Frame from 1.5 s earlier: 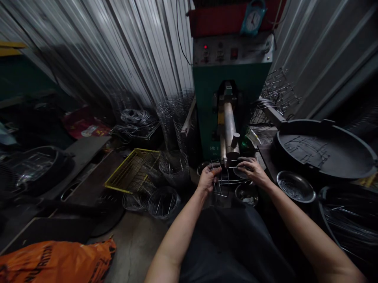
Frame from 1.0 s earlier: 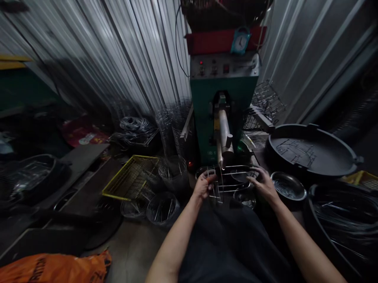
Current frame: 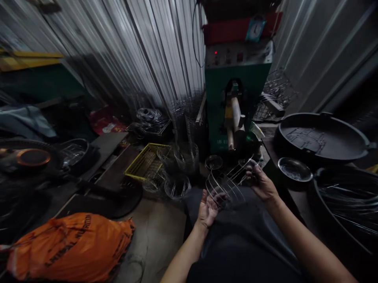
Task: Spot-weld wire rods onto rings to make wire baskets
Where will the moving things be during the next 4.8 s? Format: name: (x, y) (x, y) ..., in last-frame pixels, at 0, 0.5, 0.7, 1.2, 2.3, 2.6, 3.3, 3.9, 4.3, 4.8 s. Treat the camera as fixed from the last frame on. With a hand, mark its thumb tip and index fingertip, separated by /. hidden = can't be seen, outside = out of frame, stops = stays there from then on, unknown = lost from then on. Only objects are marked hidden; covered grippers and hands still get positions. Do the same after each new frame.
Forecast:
round wire basket with handle: (227, 187) (232, 192) (231, 193) (231, 188) (234, 155) stops
left hand: (205, 190)/(218, 189) (231, 206)/(227, 196) (232, 207)/(230, 198) (235, 197)/(231, 190) (236, 160)/(233, 159) (236, 158)/(233, 158) stops
right hand: (255, 167)/(252, 164) (242, 180)/(241, 180) (245, 180)/(244, 180) (245, 175)/(245, 178) (244, 145)/(247, 147) stops

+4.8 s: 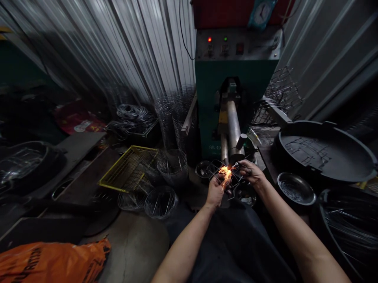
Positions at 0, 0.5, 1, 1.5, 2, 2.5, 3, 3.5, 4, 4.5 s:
round wire basket with handle: (227, 176) (228, 175) (228, 175) (227, 176) (228, 175) (229, 175) (229, 176) (221, 208) (228, 229) (224, 253)
left hand: (231, 179)/(226, 179) (231, 182)/(226, 177) (229, 180)/(223, 178) (226, 177)/(220, 175) (225, 174)/(220, 173) (225, 173)/(220, 171) (224, 172)/(220, 171) (210, 213)/(206, 206) (196, 231)/(198, 219) (215, 202)/(219, 195)
right hand: (238, 162)/(243, 164) (249, 165)/(250, 163) (244, 160)/(244, 158) (240, 157)/(241, 156) (238, 154)/(239, 154) (238, 154)/(240, 154) (238, 154)/(240, 154) (253, 196)/(252, 195) (257, 201)/(259, 203) (220, 233)/(226, 226)

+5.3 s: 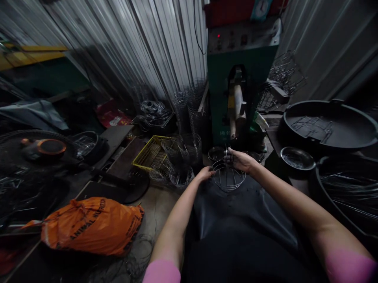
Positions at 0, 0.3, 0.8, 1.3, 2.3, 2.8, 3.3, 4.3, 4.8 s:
round wire basket with handle: (228, 173) (229, 174) (230, 178) (227, 188) (236, 196) (233, 198) (230, 191) (238, 181) (238, 176)
left hand: (216, 172)/(214, 169) (216, 175)/(216, 171) (216, 179)/(218, 175) (221, 151)/(217, 137) (223, 191)/(221, 200) (225, 192)/(223, 201) (216, 158)/(217, 148) unknown
right hand: (229, 149)/(226, 153) (228, 157)/(223, 159) (232, 163)/(226, 161) (238, 161)/(231, 161) (240, 173)/(233, 185) (243, 172)/(238, 181) (246, 160)/(242, 157) (247, 149)/(240, 145) (245, 143)/(240, 142)

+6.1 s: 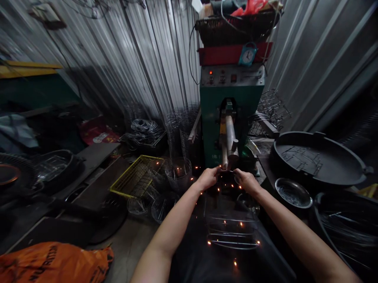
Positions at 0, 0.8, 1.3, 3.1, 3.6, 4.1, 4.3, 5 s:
round wire basket with handle: (232, 219) (231, 217) (228, 216) (218, 220) (217, 219) (212, 213) (212, 209) (216, 190)
short wire rod: hidden hidden hidden hidden (233, 196) (229, 195) (229, 192) (231, 173)
left hand: (218, 176)/(223, 173) (218, 174)/(219, 170) (200, 227)/(215, 235) (216, 229)/(211, 222) (218, 226)/(214, 220) (212, 224)/(209, 218) (213, 220)/(209, 215) (218, 195)/(215, 191)
right hand: (235, 176)/(232, 176) (239, 174)/(238, 179) (239, 174)/(238, 179) (286, 186)/(286, 189) (234, 196)/(234, 200) (231, 194)/(231, 200) (231, 192)/(232, 198) (233, 173)/(233, 177)

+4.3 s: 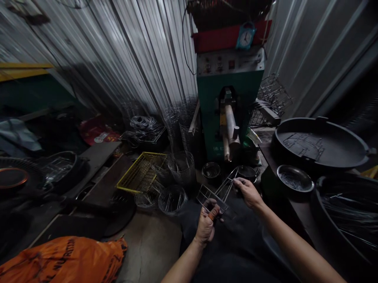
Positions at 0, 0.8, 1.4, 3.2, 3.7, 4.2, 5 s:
round wire basket with handle: (216, 197) (219, 179) (220, 179) (222, 198) (223, 204) (223, 201) (218, 201)
short wire rod: (232, 180) (233, 162) hidden hidden hidden hidden hidden
left hand: (218, 207)/(214, 202) (222, 183)/(218, 180) (222, 182)/(218, 180) (221, 204)/(215, 200) (215, 202)/(210, 198) (217, 201)/(212, 198) (218, 209)/(212, 204)
right hand: (234, 179)/(235, 185) (235, 162)/(236, 166) (235, 183)/(233, 183) unknown

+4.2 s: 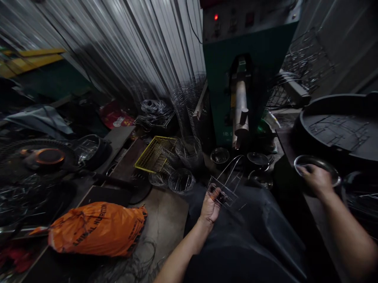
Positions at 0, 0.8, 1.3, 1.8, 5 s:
round wire basket with handle: (226, 190) (220, 190) (221, 178) (222, 168) hidden
short wire rod: hidden (237, 174) (239, 162) (241, 151) hidden
left hand: (219, 190)/(214, 185) (219, 198)/(214, 192) (221, 181)/(218, 178) (225, 170)/(220, 168) (176, 193)/(173, 194)
right hand: (296, 166)/(299, 170) (239, 175)/(239, 180) (241, 162)/(240, 168) (243, 151)/(243, 156) unknown

